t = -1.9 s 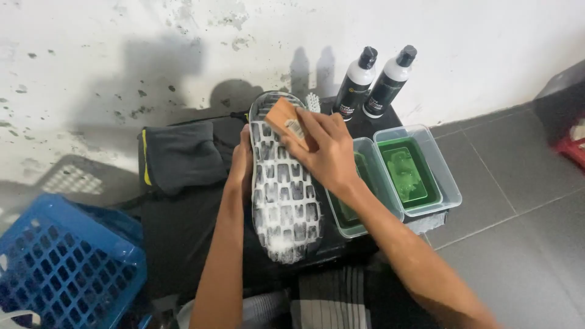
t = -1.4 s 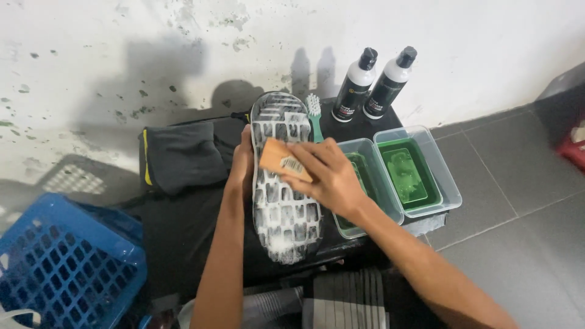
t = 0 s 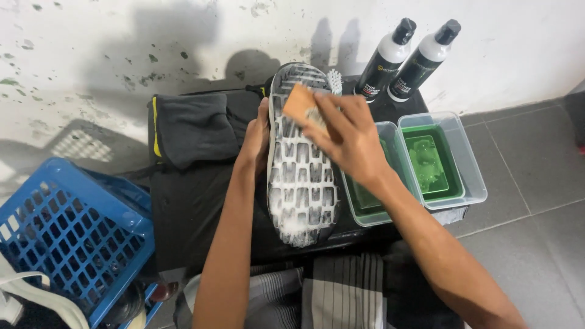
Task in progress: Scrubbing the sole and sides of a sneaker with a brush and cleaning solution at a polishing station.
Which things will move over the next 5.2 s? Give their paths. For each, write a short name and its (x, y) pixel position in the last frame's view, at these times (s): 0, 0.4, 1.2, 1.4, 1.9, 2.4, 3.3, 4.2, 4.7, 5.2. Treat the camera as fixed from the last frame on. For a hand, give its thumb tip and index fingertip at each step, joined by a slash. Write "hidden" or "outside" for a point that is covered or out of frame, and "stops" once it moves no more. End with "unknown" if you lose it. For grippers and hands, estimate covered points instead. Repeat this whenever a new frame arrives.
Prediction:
black and cream sneaker: (302, 155) (306, 149) (294, 164) (285, 167) (279, 165) (277, 164) (264, 161) (293, 172) (272, 160) (276, 163)
wooden scrub brush: (309, 111) (295, 174) (315, 129) (340, 102) (300, 107) (325, 76) (322, 93) (329, 90) (308, 90) (295, 85)
left hand: (265, 103)/(286, 118) (273, 96)/(287, 119) (270, 99)/(281, 118) (264, 99)/(271, 117) (251, 101)/(265, 121) (253, 104)/(266, 129) (230, 103)/(244, 122) (279, 105)/(277, 138) (250, 96)/(255, 118) (254, 96)/(261, 123)
right hand: (303, 130)/(316, 98) (298, 188)/(286, 159) (313, 148)/(322, 110) (334, 122)/(347, 86) (301, 131)/(297, 84) (318, 93)/(331, 60) (315, 111)/(325, 77) (321, 107)/(329, 73) (301, 109)/(305, 80) (290, 102)/(289, 76)

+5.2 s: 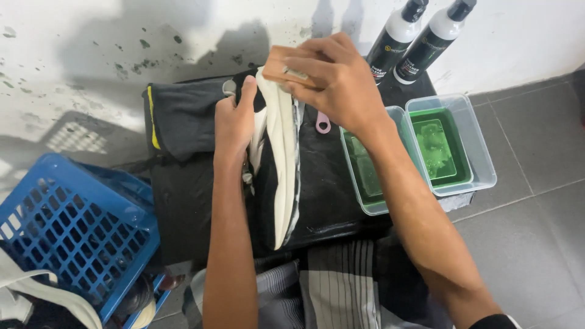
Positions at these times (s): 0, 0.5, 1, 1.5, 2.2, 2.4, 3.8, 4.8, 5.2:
wooden scrub brush: (294, 69) (290, 67) (286, 55) (301, 71) (289, 75) (295, 94) (301, 154) (302, 129) (287, 124)
left hand: (249, 82)/(259, 112) (246, 85)/(254, 106) (240, 86)/(253, 112) (246, 82)/(255, 113) (233, 89)/(254, 101) (232, 88)/(248, 100) (231, 93)/(256, 125) (230, 89)/(255, 110) (234, 91)/(254, 128)
right hand: (289, 88)/(288, 59) (288, 91)/(285, 59) (288, 77)/(281, 47) (302, 92)/(295, 61) (283, 86)/(283, 74) (291, 104)/(286, 90) (303, 171)/(291, 141) (303, 157)/(295, 118) (292, 147)/(283, 117)

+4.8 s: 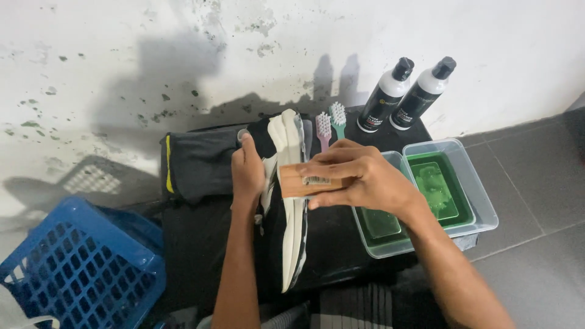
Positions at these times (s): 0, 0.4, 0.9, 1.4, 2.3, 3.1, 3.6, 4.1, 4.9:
black and cream sneaker: (284, 199) (288, 201) (288, 200) (290, 201) (289, 198) (292, 201) (290, 201) (296, 203) (291, 202)
wooden scrub brush: (309, 180) (296, 176) (302, 187) (301, 189) (295, 173) (284, 137) (284, 140) (293, 169) (291, 131)
left hand: (244, 140)/(264, 157) (248, 142)/(264, 173) (247, 139)/(266, 155) (250, 140)/(268, 156) (260, 148)/(264, 154) (248, 142)/(266, 152) (250, 144)/(269, 154) (250, 142)/(274, 165) (246, 142)/(269, 152)
right hand: (311, 204)/(304, 171) (300, 195)/(292, 170) (301, 203)/(294, 177) (302, 201)/(295, 180) (293, 185)/(289, 163) (279, 150)/(286, 131) (278, 151)/(288, 134) (289, 183)/(295, 162) (284, 145)/(291, 129)

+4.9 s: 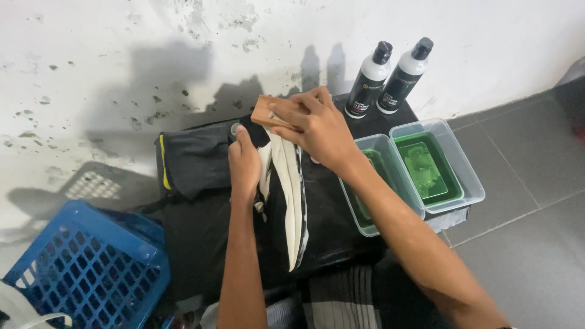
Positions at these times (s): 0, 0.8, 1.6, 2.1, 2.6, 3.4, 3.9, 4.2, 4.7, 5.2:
wooden scrub brush: (276, 114) (277, 115) (273, 113) (294, 144) (292, 140) (276, 109) (269, 112) (278, 138) (272, 126) (269, 117)
right hand: (270, 129)/(275, 112) (277, 127)/(272, 106) (269, 125)/(269, 107) (298, 164)/(291, 141) (297, 159)/(291, 138) (273, 122)/(272, 107) (265, 121)/(268, 104) (273, 150)/(278, 135) (265, 134)/(270, 120) (261, 126)/(269, 113)

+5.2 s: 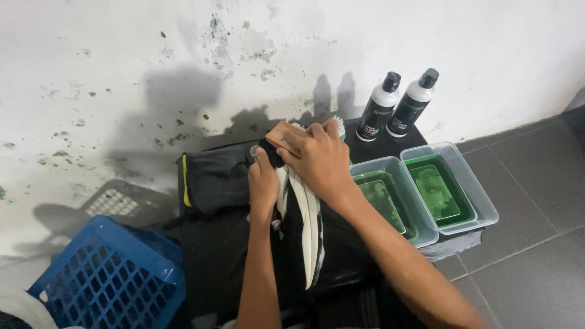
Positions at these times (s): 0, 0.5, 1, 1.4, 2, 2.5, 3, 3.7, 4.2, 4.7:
wooden scrub brush: (288, 140) (284, 135) (286, 134) (308, 194) (303, 186) (294, 148) (308, 167) (315, 196) (299, 137) (292, 138)
right hand: (280, 148)/(288, 136) (278, 145)/(285, 129) (281, 144)/(287, 129) (317, 208)/(302, 185) (302, 196)/(300, 177) (288, 156)/(291, 145) (305, 183)/(305, 167) (324, 212)/(306, 188) (297, 155)/(294, 137) (290, 150)/(286, 133)

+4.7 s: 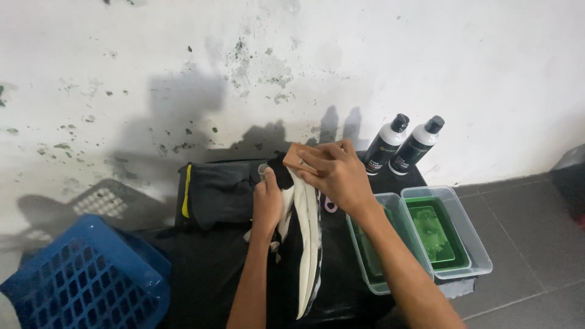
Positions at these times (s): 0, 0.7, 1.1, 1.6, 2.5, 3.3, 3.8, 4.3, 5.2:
wooden scrub brush: (305, 161) (292, 144) (288, 145) (291, 144) (300, 148) (302, 155) (305, 189) (306, 239) (312, 167)
right hand: (302, 172)/(300, 155) (286, 150)/(300, 146) (290, 146)/(304, 141) (294, 145)/(306, 143) (300, 153)/(313, 144) (301, 159)/(310, 151) (305, 204)/(302, 186) (314, 255)/(300, 230) (308, 177)/(311, 159)

